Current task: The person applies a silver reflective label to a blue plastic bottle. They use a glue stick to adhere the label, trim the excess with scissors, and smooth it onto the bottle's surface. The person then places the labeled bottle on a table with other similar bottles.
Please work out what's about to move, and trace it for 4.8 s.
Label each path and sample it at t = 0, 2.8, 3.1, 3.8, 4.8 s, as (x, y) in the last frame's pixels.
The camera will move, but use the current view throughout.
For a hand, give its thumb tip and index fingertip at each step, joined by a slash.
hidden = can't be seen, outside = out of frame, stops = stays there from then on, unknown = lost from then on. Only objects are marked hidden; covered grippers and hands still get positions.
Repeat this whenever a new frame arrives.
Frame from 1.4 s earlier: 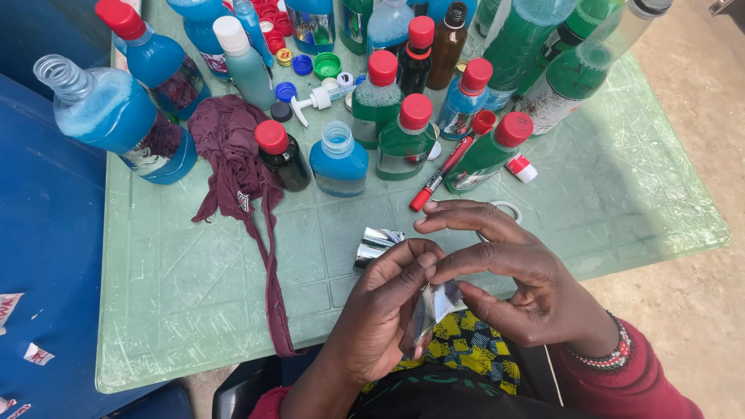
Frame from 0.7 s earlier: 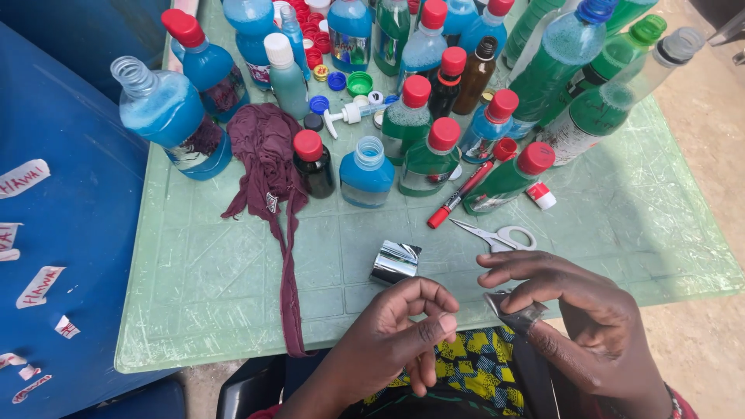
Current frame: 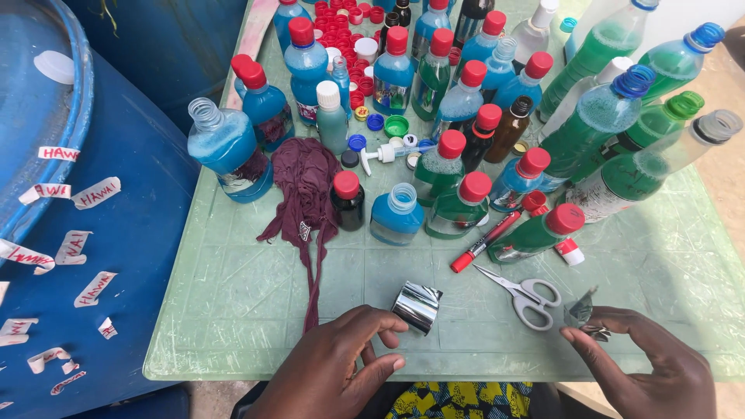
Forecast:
cut silver label strip: (584, 314) hidden outside outside (369, 371)

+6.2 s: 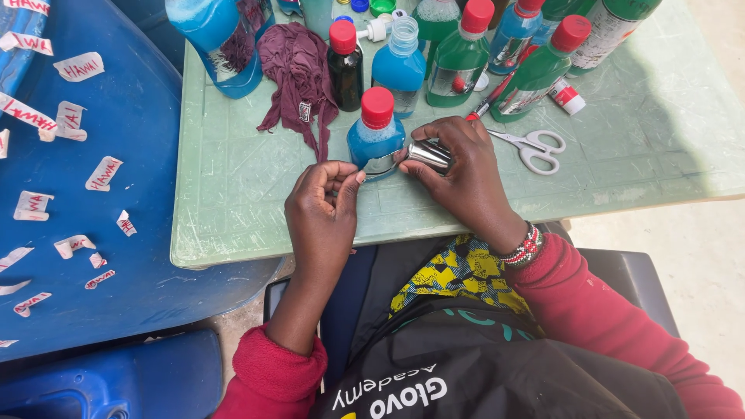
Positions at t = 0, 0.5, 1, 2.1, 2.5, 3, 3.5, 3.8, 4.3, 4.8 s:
roll of silver foil: (428, 155) (428, 155) (428, 155) (428, 155) (425, 160) (424, 119) stops
left hand: (357, 172)/(351, 170) (351, 166)/(335, 139) (350, 167)/(345, 142) (350, 166)/(351, 139) (347, 165)/(351, 139) (346, 163)/(353, 139) (345, 164)/(350, 137) (346, 163)/(349, 138) (349, 166)/(356, 143) (319, 166)/(321, 149)
right hand: (397, 162)/(414, 133) (401, 170)/(404, 132) (393, 156)/(395, 137) (414, 179)/(407, 171) (425, 179)/(417, 142) (424, 135)/(428, 109) (415, 175)/(406, 169) (417, 180)/(405, 171) (409, 179)/(403, 168) (426, 192)/(417, 162)

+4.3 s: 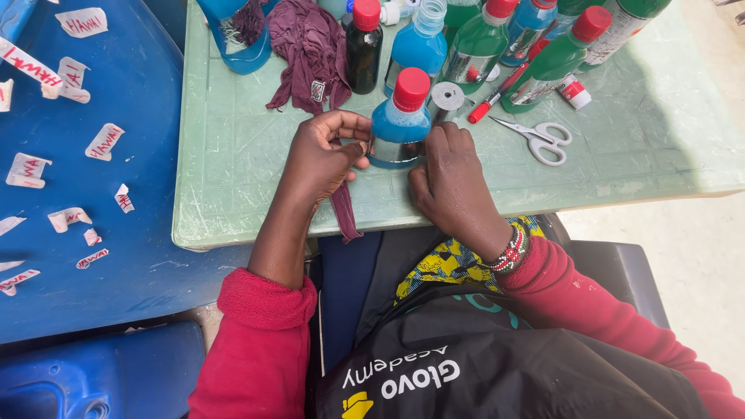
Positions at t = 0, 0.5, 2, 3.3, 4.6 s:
cut silver label strip: (396, 150) (395, 151) (395, 151) (420, 148) (302, 111)
small blue bottle with red cap: (400, 123) (400, 123) (400, 123) (415, 121) (269, 85)
left hand: (365, 147)/(373, 125) (343, 143)/(346, 125) (404, 162)/(371, 98) (428, 148)/(400, 101) (306, 117)/(266, 91)
right hand: (426, 164)/(419, 153) (445, 177)/(437, 145) (449, 173)/(460, 119) (460, 122)/(449, 100) (472, 139)/(469, 127)

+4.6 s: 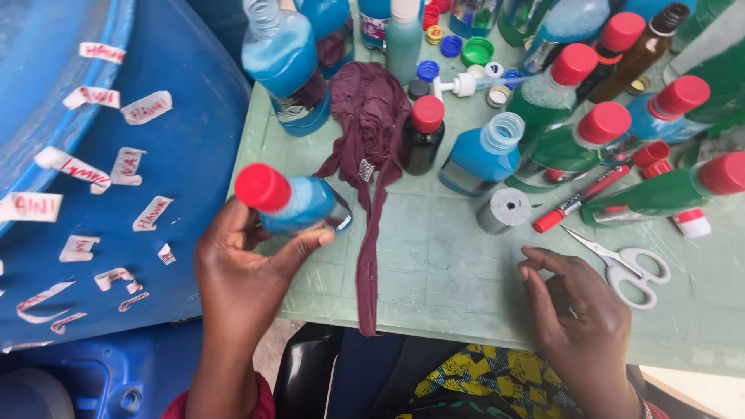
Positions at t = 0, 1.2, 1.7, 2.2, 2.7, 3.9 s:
cut silver label strip: (334, 214) (253, 150) stops
small blue bottle with red cap: (296, 203) (240, 128) (236, 127) (243, 125) stops
left hand: (332, 232)/(296, 198) (250, 180)/(224, 144) (240, 170)/(224, 144) (230, 166)/(227, 151) (223, 162)/(218, 146) (223, 165)/(225, 151)
right hand: (526, 272)/(526, 256) (510, 275)/(509, 267) (513, 276)/(512, 268) (519, 273)/(518, 264) (525, 269)/(524, 253) (517, 260)/(517, 251)

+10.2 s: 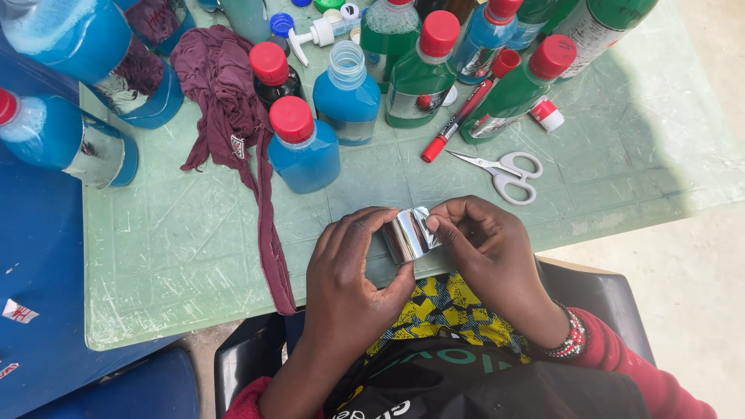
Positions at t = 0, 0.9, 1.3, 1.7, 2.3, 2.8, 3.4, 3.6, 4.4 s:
roll of silver foil: (409, 235) (394, 235) (393, 237) (391, 241) (386, 245) (387, 248) (401, 247) (403, 247) (391, 254)
red and white glue stick: (545, 113) (545, 113) (545, 113) (545, 113) (545, 113) (545, 113) (545, 113) (545, 113) (570, 185)
left hand: (403, 260)/(393, 212) (378, 268)/(371, 214) (384, 268)/(370, 217) (394, 277)/(375, 206) (374, 275)/(388, 213) (404, 277)/(374, 226) (427, 277)/(389, 224) (428, 275)/(391, 223) (413, 277)/(390, 219)
right hand: (430, 219)/(428, 226) (463, 203)/(451, 208) (443, 221)/(439, 226) (462, 216)/(459, 226) (461, 215)/(462, 223) (473, 211)/(474, 222) (493, 194)/(496, 199) (546, 143)/(552, 136) (555, 192)/(558, 170)

